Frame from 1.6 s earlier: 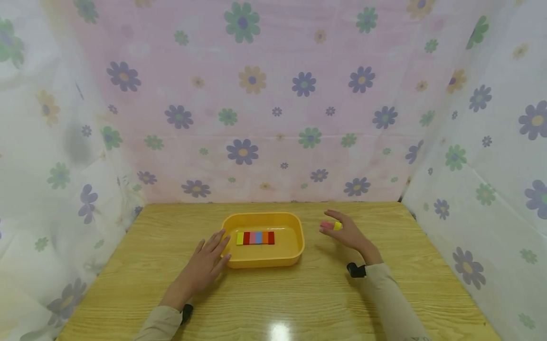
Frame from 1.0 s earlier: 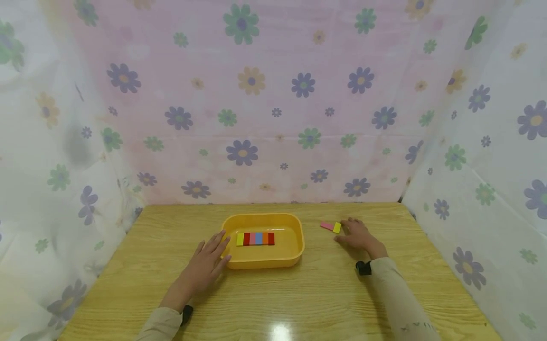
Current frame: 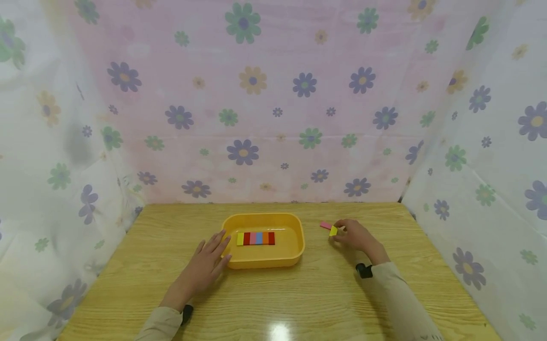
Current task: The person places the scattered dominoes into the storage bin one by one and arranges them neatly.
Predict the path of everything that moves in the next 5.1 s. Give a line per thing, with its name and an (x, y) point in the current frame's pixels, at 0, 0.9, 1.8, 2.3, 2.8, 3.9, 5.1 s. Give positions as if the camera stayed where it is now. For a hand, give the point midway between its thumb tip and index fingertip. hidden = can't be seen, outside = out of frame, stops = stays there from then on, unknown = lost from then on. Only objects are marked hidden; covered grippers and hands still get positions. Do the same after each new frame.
yellow domino: (333, 231) (325, 228) (296, 225) (279, 222) (274, 225) (277, 235) (275, 236)
right hand: (327, 233) (319, 232) (289, 228) (273, 225) (268, 229) (273, 238) (268, 239)

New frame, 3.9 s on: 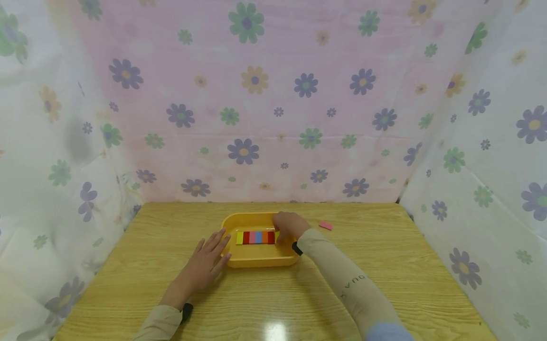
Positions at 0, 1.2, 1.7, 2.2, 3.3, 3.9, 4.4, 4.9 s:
right hand: (272, 238) (268, 238) (267, 239) (265, 220) (321, 225) (318, 231) stops

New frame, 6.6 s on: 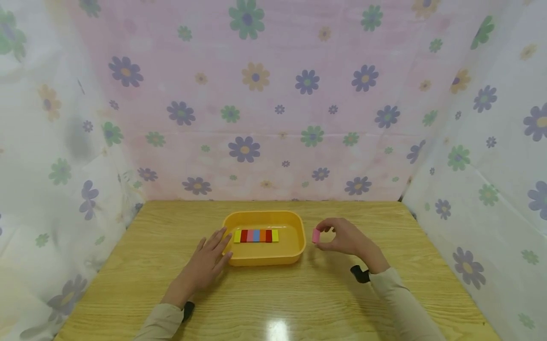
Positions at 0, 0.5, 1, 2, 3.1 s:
pink domino: (315, 236) (300, 231) (279, 224) (278, 230) hidden
right hand: (309, 239) (294, 235) (274, 227) (275, 231) (275, 236)

